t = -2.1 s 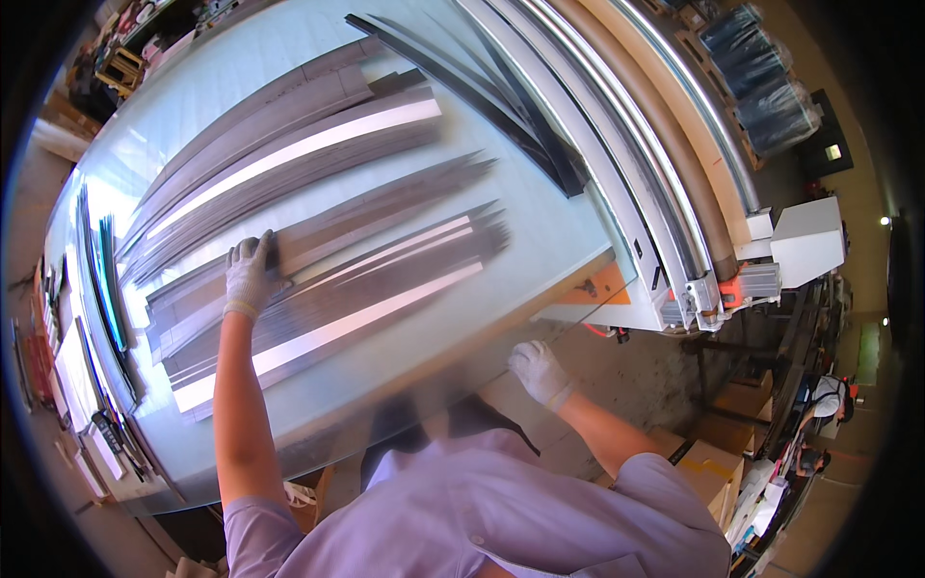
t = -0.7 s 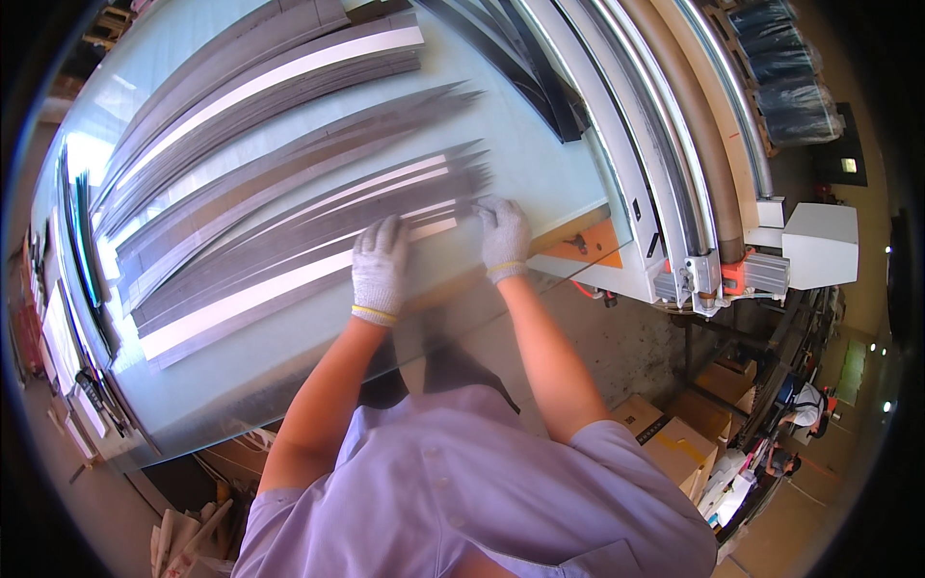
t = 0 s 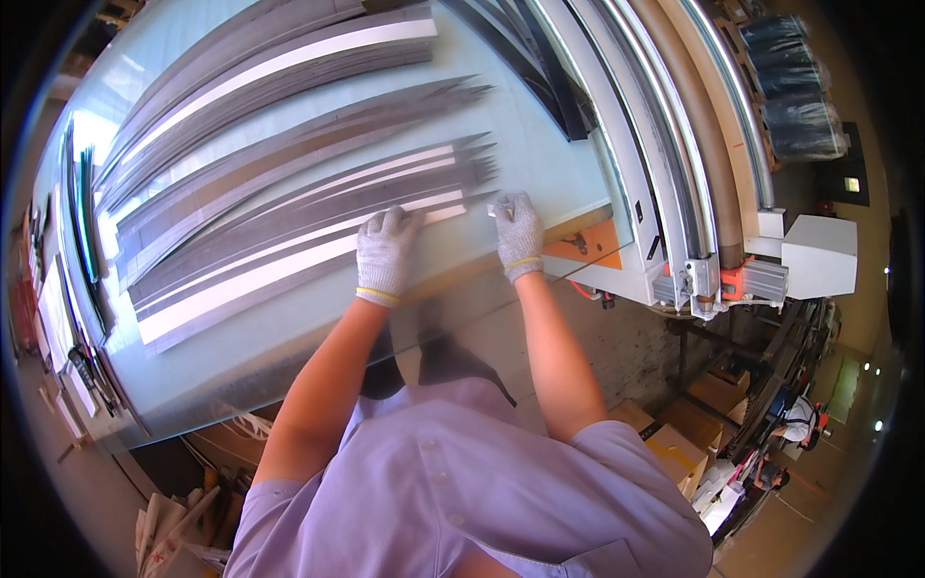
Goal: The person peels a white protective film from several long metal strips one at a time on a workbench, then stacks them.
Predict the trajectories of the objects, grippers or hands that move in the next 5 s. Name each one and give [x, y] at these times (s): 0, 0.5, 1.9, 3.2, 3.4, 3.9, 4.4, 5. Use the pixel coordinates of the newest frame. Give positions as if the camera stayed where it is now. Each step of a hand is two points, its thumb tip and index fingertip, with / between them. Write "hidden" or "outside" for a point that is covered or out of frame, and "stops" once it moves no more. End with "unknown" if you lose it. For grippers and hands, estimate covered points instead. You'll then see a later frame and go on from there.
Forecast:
left hand: [415, 232]/[419, 213] [419, 236]/[423, 216] [452, 247]/[462, 212] [450, 249]/[456, 212] unknown
right hand: [497, 205]/[502, 200] [492, 221]/[493, 213] [474, 212]/[474, 207] stops

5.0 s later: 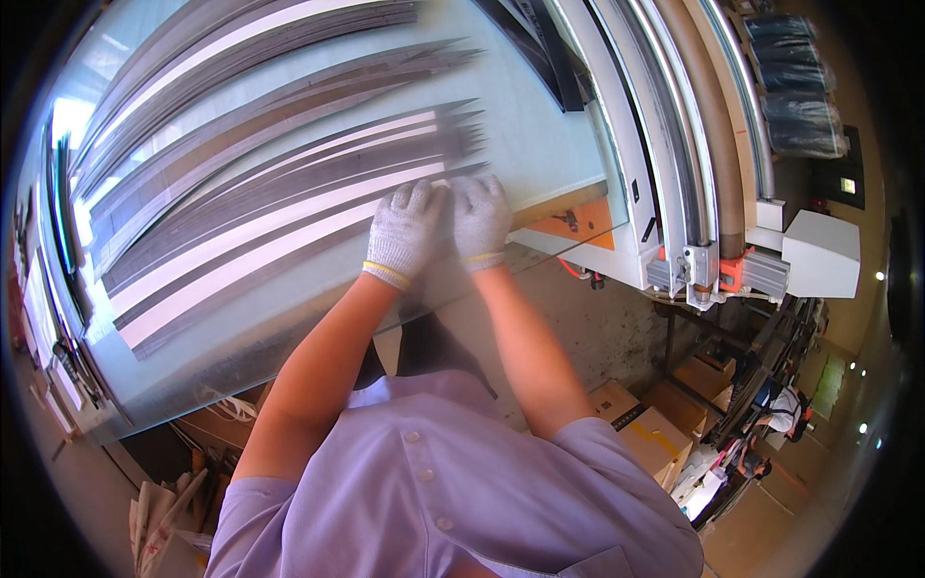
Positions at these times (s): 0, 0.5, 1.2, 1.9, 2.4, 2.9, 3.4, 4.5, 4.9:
long dark metal strip: [277, 257] [276, 257] [275, 258] [274, 262] [275, 262] [281, 264] [297, 296] [284, 304] [271, 315]
long metal strip with white film: hidden hidden hidden hidden hidden [277, 248] [288, 269] [267, 274] [252, 288]
white protective film: [275, 249] [273, 248] [272, 250] [271, 254] [272, 254] [278, 257] [293, 287] [279, 293] [266, 306]
left hand: [434, 220]/[444, 185] [434, 219]/[443, 185] [427, 221]/[433, 193] [401, 230]/[421, 199] [400, 230]/[421, 199] [373, 231]/[371, 197] [370, 250]/[360, 242] [213, 304]/[176, 294] [207, 308]/[167, 304]
right hand: [459, 188]/[456, 182] [455, 194]/[454, 186] [446, 184]/[450, 182] [442, 212]/[447, 204] [434, 184]/[449, 187] [440, 175]/[457, 177] [442, 207]/[462, 205] [433, 155]/[447, 110] [286, 259]/[271, 208]

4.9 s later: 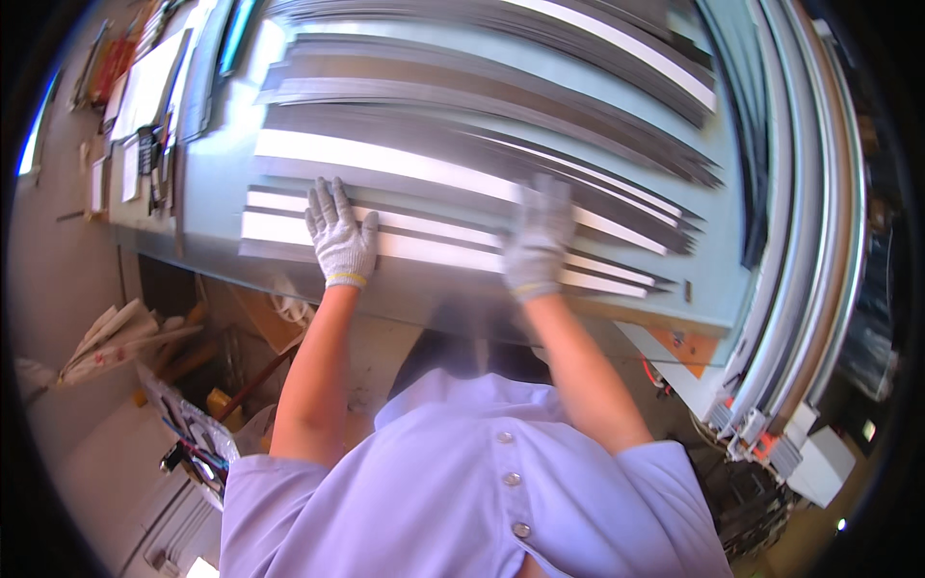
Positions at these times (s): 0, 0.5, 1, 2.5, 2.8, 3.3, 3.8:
long dark metal strip: [448, 266] [458, 273] [478, 262] [496, 266] stops
long metal strip with white film: [451, 231] [465, 235] [489, 233] [523, 244] stops
white protective film: [448, 254] [460, 262] [481, 253] [499, 255] stops
left hand: [374, 212]/[333, 178] [250, 193]/[230, 172] [224, 188]/[197, 188] [611, 302]/[635, 281] [609, 304]/[635, 281] [610, 303]/[636, 280] [610, 303]/[627, 282]
right hand: [496, 229]/[522, 181] [632, 242]/[670, 214] [663, 238]/[690, 221] [651, 293]/[653, 289] [645, 290]/[650, 286] [644, 293]/[648, 289] [660, 301]/[667, 294]

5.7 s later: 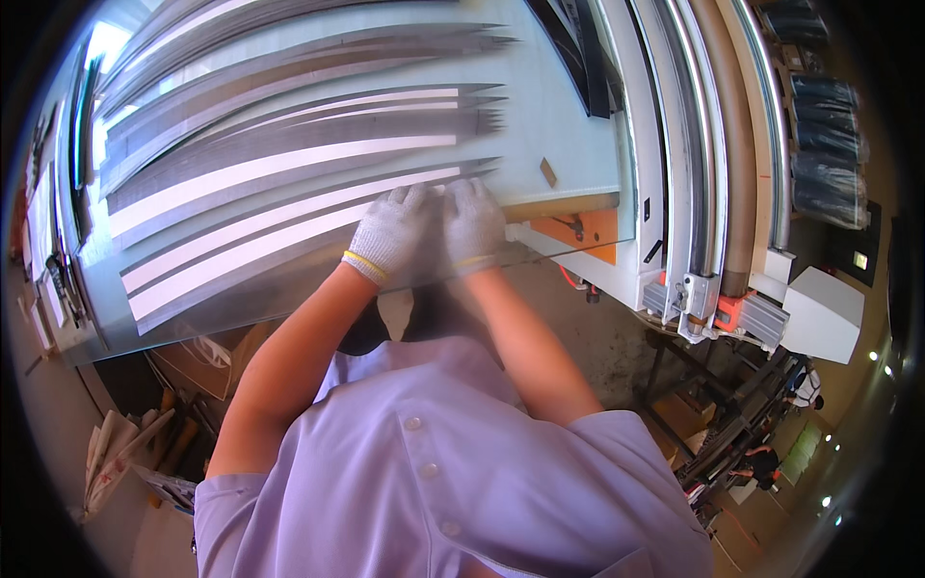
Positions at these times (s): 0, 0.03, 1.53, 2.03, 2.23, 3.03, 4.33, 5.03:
left hand: [418, 219]/[429, 188] [417, 218]/[427, 188] [402, 218]/[418, 193] [398, 222]/[412, 197] [395, 223]/[408, 199] [396, 221]/[410, 199] [397, 221]/[404, 201] [384, 232]/[391, 211]
right hand: [449, 195]/[452, 193] [448, 195]/[451, 192] [436, 185]/[456, 180] [435, 183]/[458, 174] [435, 183]/[461, 171] [443, 181]/[459, 177] [417, 208]/[421, 205] [434, 195]/[451, 191]

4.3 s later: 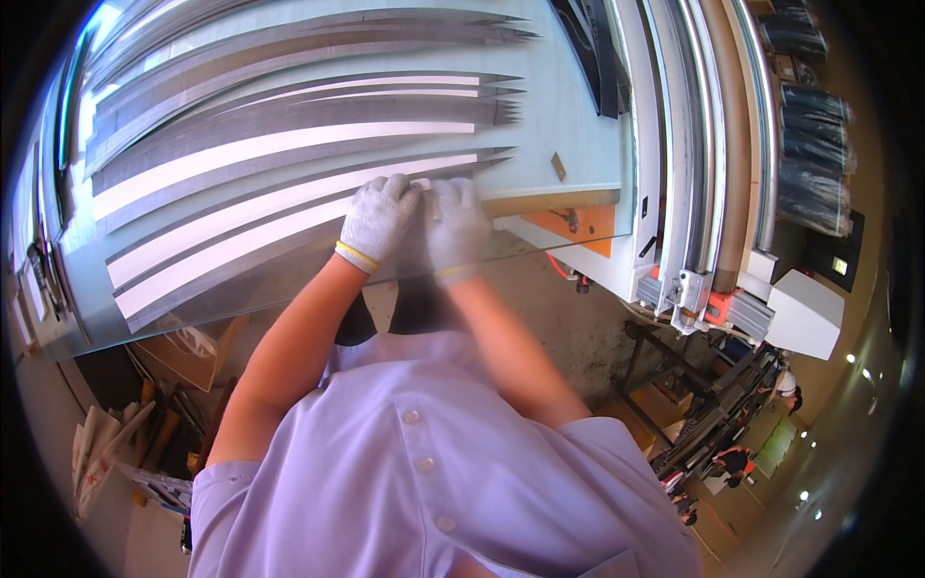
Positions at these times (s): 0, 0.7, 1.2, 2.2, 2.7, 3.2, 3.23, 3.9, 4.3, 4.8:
long dark metal strip: [286, 236] [284, 233] [283, 234] [280, 236] [281, 239] [279, 241] [278, 241] [257, 250] [251, 253] [238, 255]
white protective film: [283, 227] [281, 225] [280, 224] [276, 226] [277, 228] [274, 232] [274, 232] [252, 240] [247, 242] [236, 245]
left hand: [406, 208]/[414, 187] [391, 218]/[401, 196] [391, 217]/[401, 195] [391, 211]/[399, 195] [386, 218]/[393, 195] [384, 228]/[390, 201] [385, 230]/[389, 202] [314, 250]/[315, 222] [308, 255]/[307, 222] [283, 260]/[276, 234]
right hand: [429, 195]/[434, 193] [448, 182]/[463, 179] [441, 168]/[473, 156] [439, 169]/[473, 153] [423, 168]/[451, 156] [402, 208]/[406, 204] [401, 211]/[404, 209] [369, 321]/[373, 319] [315, 233]/[328, 203] [298, 288]/[298, 285]

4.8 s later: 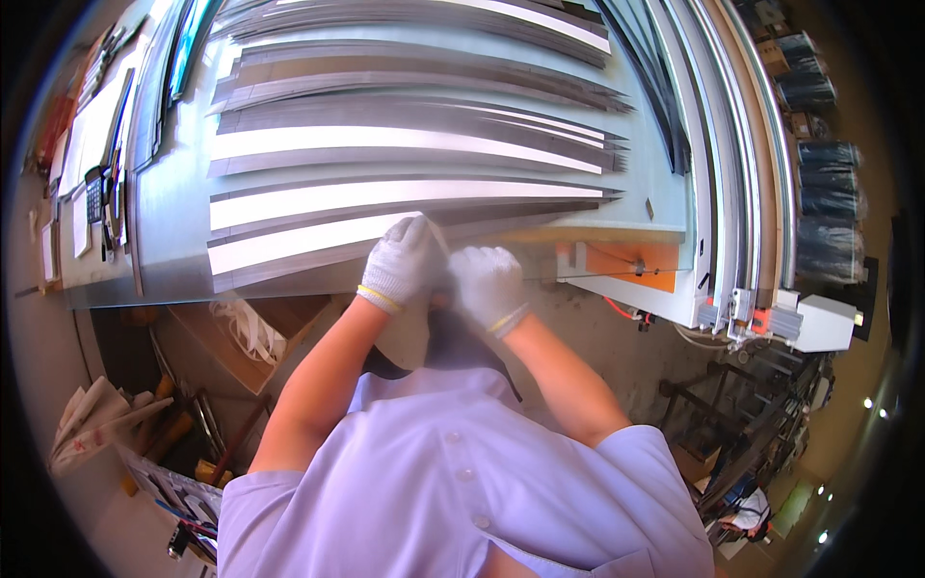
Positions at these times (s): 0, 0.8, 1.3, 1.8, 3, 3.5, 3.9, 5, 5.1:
long dark metal strip: [379, 238] [374, 245] [375, 238] [378, 234] [401, 230] [400, 230] [400, 230] [381, 230] [379, 231]
white protective film: [390, 224] [343, 283] [305, 265] [325, 244] [339, 239] [340, 235] [340, 239] [326, 241] [323, 244]
left hand: [426, 251]/[427, 226] [290, 263]/[286, 244] [291, 267]/[287, 246] [285, 268]/[284, 247] [324, 256]/[317, 227] [330, 203]/[317, 173] [331, 180]/[307, 141] [320, 259]/[315, 224] [313, 258]/[309, 226]
right hand: [460, 269]/[458, 267] [427, 429]/[430, 412] [294, 274]/[324, 242] [330, 242]/[337, 232] [339, 232]/[359, 221] [348, 223]/[357, 220] [343, 236]/[355, 222] [325, 263]/[328, 263] [321, 270]/[324, 269]

